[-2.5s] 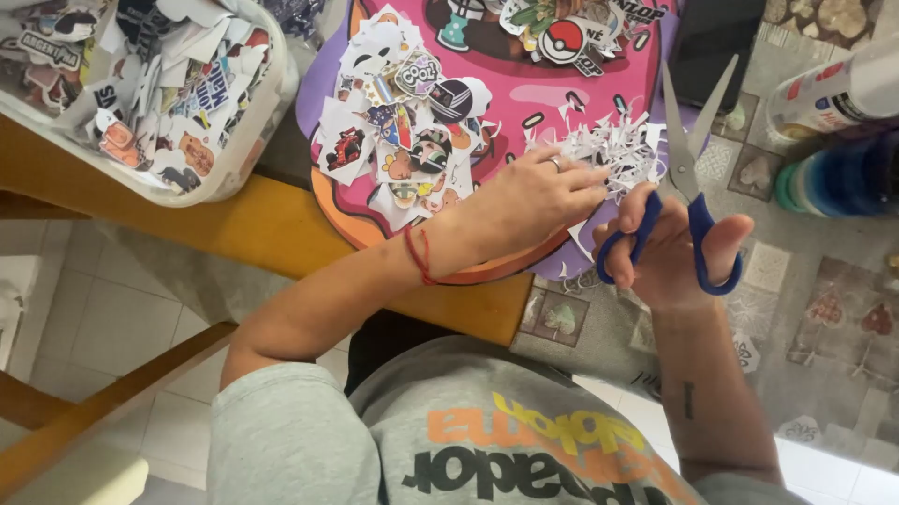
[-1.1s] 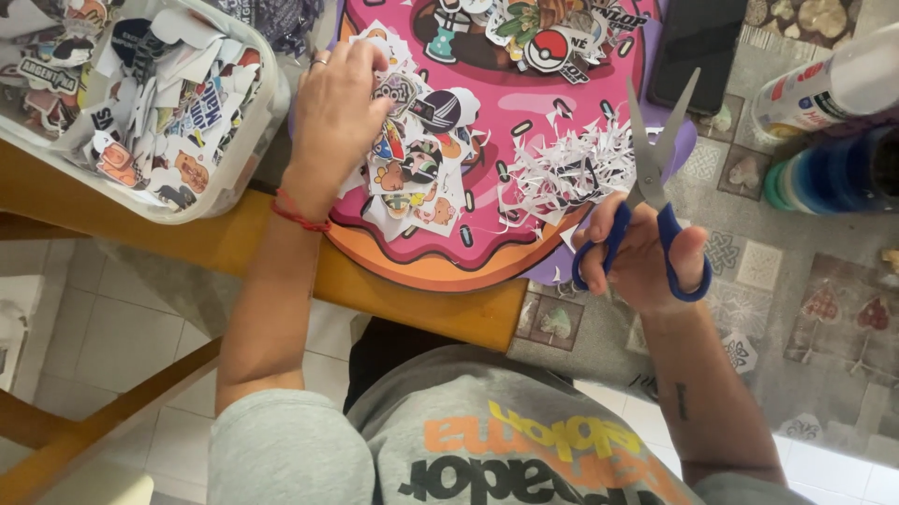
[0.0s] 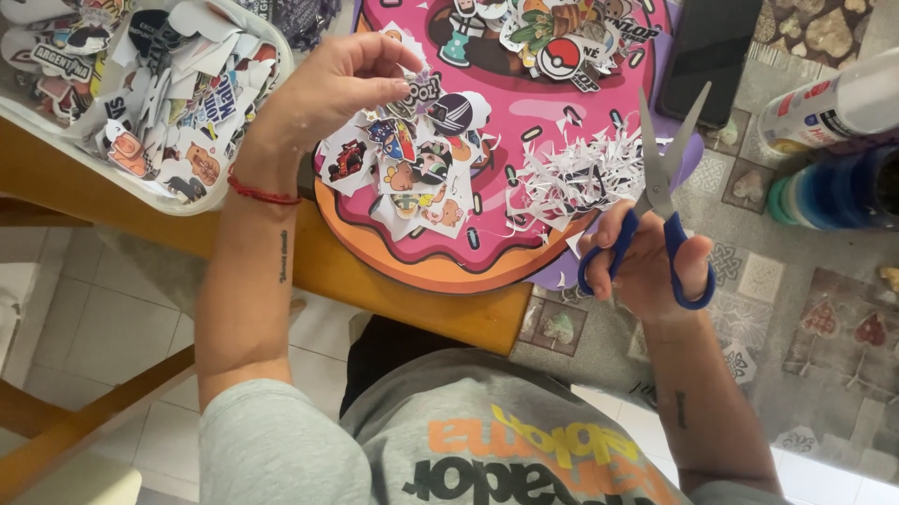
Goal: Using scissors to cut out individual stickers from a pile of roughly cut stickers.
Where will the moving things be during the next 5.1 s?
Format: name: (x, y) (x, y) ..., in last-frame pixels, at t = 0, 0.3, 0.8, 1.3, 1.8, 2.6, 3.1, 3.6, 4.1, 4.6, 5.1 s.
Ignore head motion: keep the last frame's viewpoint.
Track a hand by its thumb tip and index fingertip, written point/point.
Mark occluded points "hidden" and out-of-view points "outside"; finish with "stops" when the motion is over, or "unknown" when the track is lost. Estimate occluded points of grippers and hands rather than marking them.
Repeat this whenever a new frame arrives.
blue-handled scissors: (656, 195) (637, 196) (585, 193) (601, 191) (608, 192) (610, 193) (612, 189) (609, 189) (606, 193) (586, 202) (587, 201)
purple "COOL!" sticker: (420, 91) (467, 94) (586, 96) (601, 119) (604, 133) (605, 134) (602, 135) (601, 131) (595, 119) (597, 131) (604, 119)
left hand: (409, 87)/(419, 75) (450, 101)/(467, 84) (560, 105)/(567, 108) (585, 149)/(578, 163) (590, 161)/(575, 175) (600, 157)/(591, 173) (592, 158)/(589, 169) (592, 155)/(586, 171) (577, 136)/(563, 156) (577, 140)/(572, 154) (584, 130)/(576, 141)
right hand: (708, 245)/(609, 249) (657, 242)/(586, 233) (553, 248)/(562, 223) (572, 242)/(572, 216) (572, 250)/(570, 216) (572, 247)/(572, 217) (574, 242)/(572, 221) (570, 242)/(578, 227) (570, 241)/(575, 221) (555, 254)/(565, 232) (555, 255)/(559, 227)

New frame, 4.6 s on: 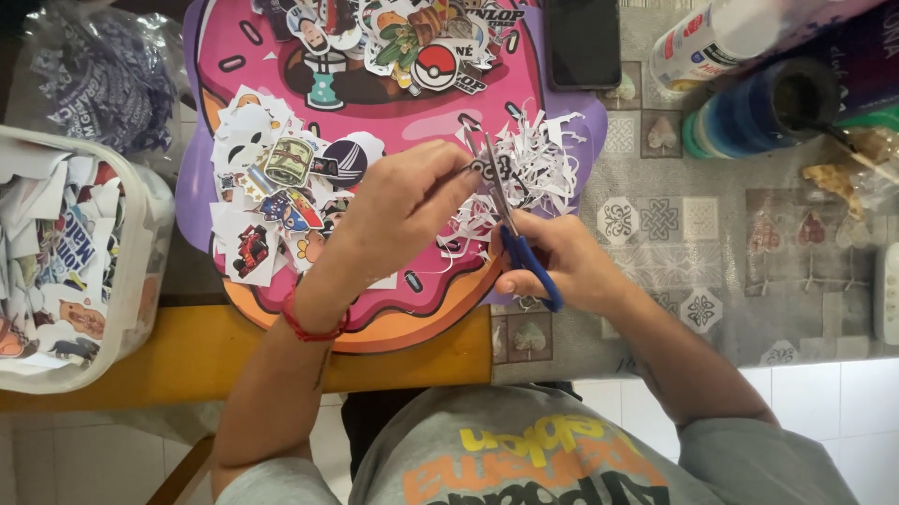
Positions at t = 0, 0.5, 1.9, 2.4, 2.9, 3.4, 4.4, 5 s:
blue-handled scissors: (507, 222) (507, 224) (506, 222) (506, 227) (506, 226) (507, 226) (507, 223) (526, 213)
purple "COOL!" sticker: (486, 168) (487, 157) (479, 132) (495, 163) (498, 170) (496, 171) (499, 169) (505, 171)
left hand: (472, 175)/(473, 188) (475, 165)/(471, 176) (456, 141)/(472, 160) (480, 172)/(477, 185) (483, 175)/(480, 187) (485, 172)/(484, 186) (481, 175)/(481, 188) (497, 195)/(499, 219)
right hand: (494, 287)/(498, 256) (492, 293)/(490, 254) (492, 296)/(483, 253) (491, 300)/(483, 253) (492, 303)/(483, 254) (494, 300)/(485, 253) (494, 294)/(490, 259) (524, 299)/(491, 251)

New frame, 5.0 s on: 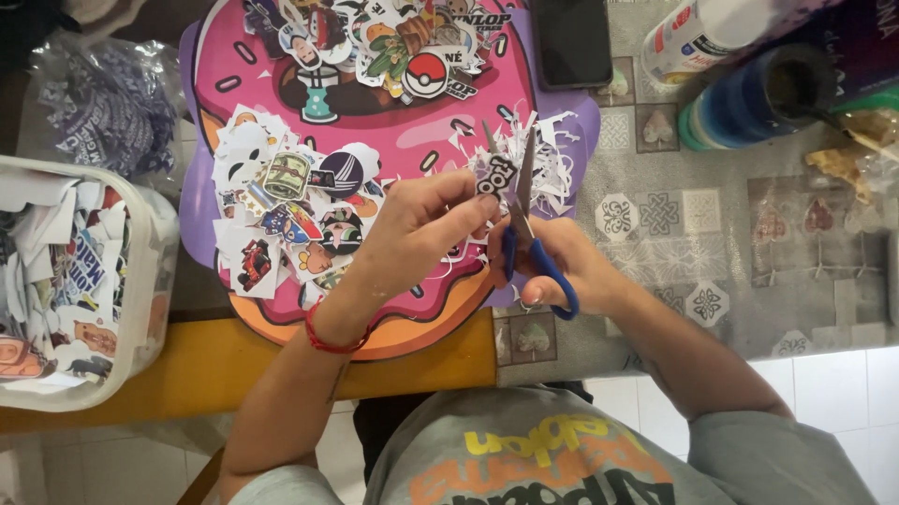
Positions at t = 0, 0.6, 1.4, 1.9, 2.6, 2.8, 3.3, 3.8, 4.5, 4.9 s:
blue-handled scissors: (518, 216) (512, 225) (520, 216) (520, 215) (521, 216) (521, 215) (523, 216) (501, 230) stops
purple "COOL!" sticker: (494, 177) (486, 182) (492, 178) (490, 178) (494, 182) (494, 181) (492, 182) (471, 199) stops
left hand: (488, 200)/(491, 224) (473, 199)/(471, 224) (488, 202)/(483, 232) (488, 200)/(482, 232) (489, 203)/(473, 239) (491, 202)/(472, 239) (490, 207)/(478, 240) (449, 219)/(439, 235) stops
right hand: (520, 302)/(487, 255) (520, 309)/(490, 269) (522, 297)/(493, 260) (511, 287)/(498, 257) (506, 286)/(500, 257) (505, 285)/(502, 256) (504, 279)/(504, 251) (497, 309)/(485, 266) stops

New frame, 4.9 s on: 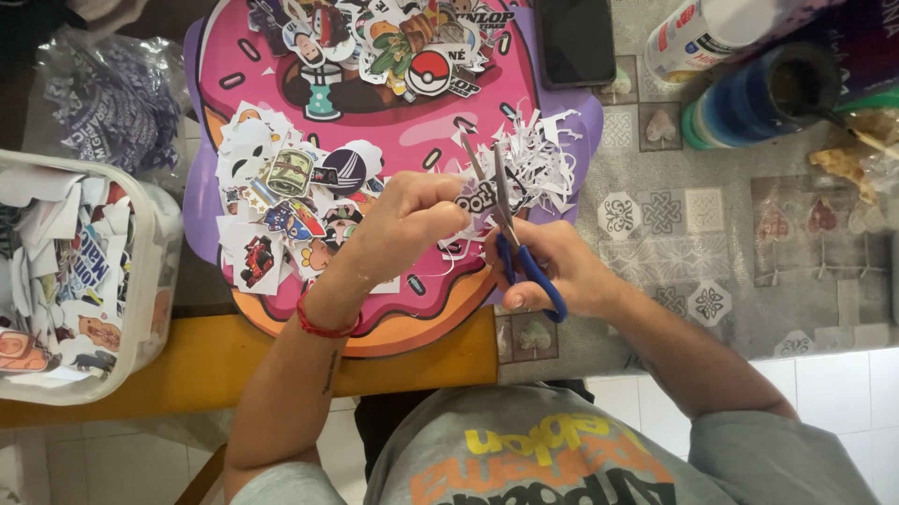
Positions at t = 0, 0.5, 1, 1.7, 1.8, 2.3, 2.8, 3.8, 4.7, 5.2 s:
blue-handled scissors: (504, 226) (509, 225) (521, 218) stops
purple "COOL!" sticker: (478, 196) (481, 195) (498, 188) (500, 184) (499, 184) (491, 182) (486, 181) (506, 192) (484, 182) (477, 173)
left hand: (455, 216)/(443, 234) (463, 216)/(448, 235) (492, 191)/(481, 221) (491, 186)/(488, 210) (490, 186)/(489, 210) (483, 180)/(485, 193) (481, 178)/(482, 195) (497, 189)/(495, 207) (483, 178)/(484, 184) (484, 189)/(481, 202)
right hand: (499, 307)/(490, 268) (500, 303)/(493, 268) (513, 296)/(497, 256) (509, 294)/(499, 256) (509, 296)/(498, 257) (505, 293)/(496, 258) (500, 294)/(495, 260) (515, 297)/(494, 258) (506, 295)/(498, 260) (506, 290)/(499, 256)

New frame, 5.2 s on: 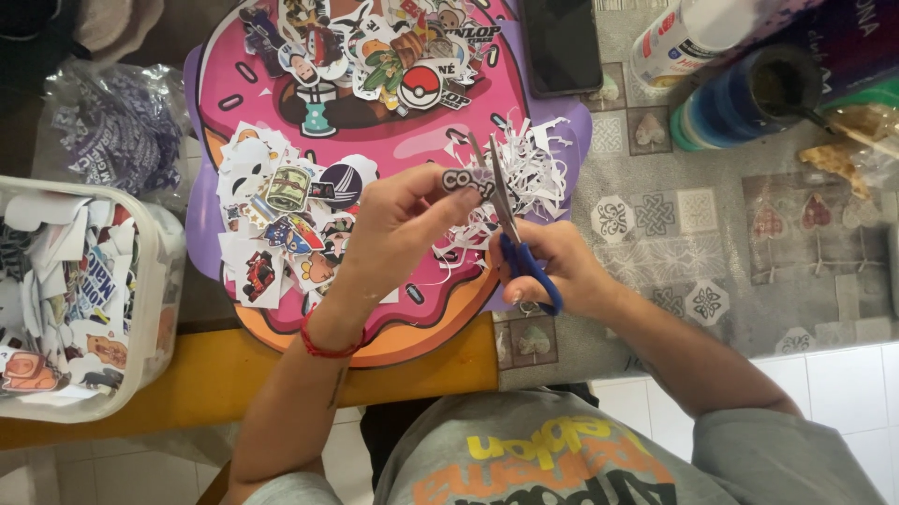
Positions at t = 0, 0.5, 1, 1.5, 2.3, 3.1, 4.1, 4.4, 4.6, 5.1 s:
purple "COOL!" sticker: (468, 182) (474, 185) (470, 176) (470, 178) (490, 202) (504, 213) (484, 214) (478, 209) (481, 214) (499, 213)
left hand: (475, 198)/(472, 211) (472, 196)/(471, 208) (470, 189)/(473, 198) (464, 184)/(467, 193) (486, 210)/(485, 221) (492, 203)/(497, 217) (475, 198)/(474, 215) (474, 192)/(471, 207) (476, 195)/(471, 209) (487, 201)/(487, 214)
right hand: (501, 296)/(493, 262) (502, 302)/(490, 262) (499, 301)/(490, 263) (493, 303)/(493, 273) (521, 314)/(486, 264) (522, 313)/(486, 266) (516, 309)/(501, 280) (512, 308)/(500, 279) (509, 304)/(495, 278) (516, 304)/(485, 268)

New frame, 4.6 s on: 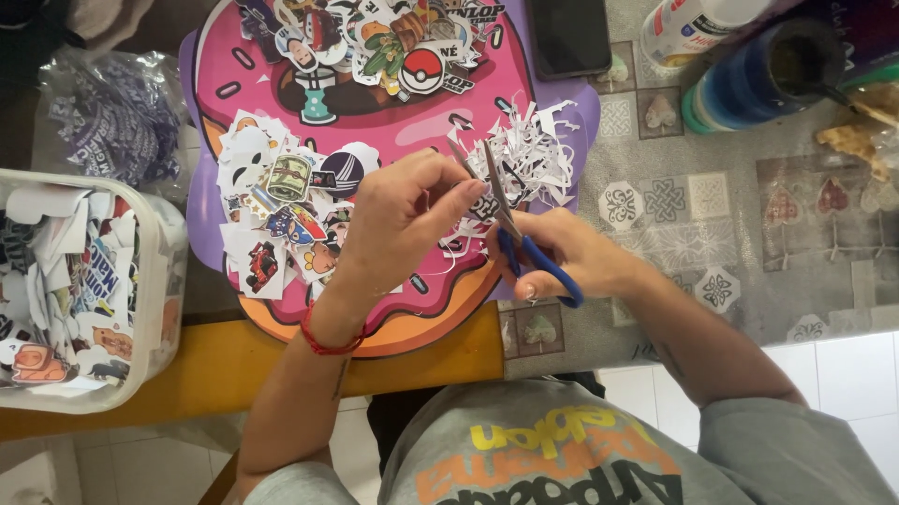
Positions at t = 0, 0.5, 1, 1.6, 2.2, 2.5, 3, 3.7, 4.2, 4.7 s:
purple "COOL!" sticker: (483, 203) (502, 202) (516, 202) (520, 202) (514, 199) (506, 195) (495, 194) (478, 177) stops
left hand: (478, 184)/(473, 199) (489, 190)/(489, 204) (497, 197)/(502, 211) (506, 202)/(506, 221) (493, 196)/(495, 211) (486, 187)/(488, 203) (477, 181)/(481, 194) (473, 179)/(480, 184) (469, 183)/(470, 189) (469, 180)/(468, 182)
right hand: (513, 295)/(499, 269) (520, 295)/(488, 258) (523, 295)/(492, 258) (513, 295)/(497, 257) (517, 290)/(500, 256) (518, 288)/(500, 253) (512, 292)/(500, 258) (508, 284)/(500, 250) (503, 292)/(492, 255) (503, 293)/(494, 256)

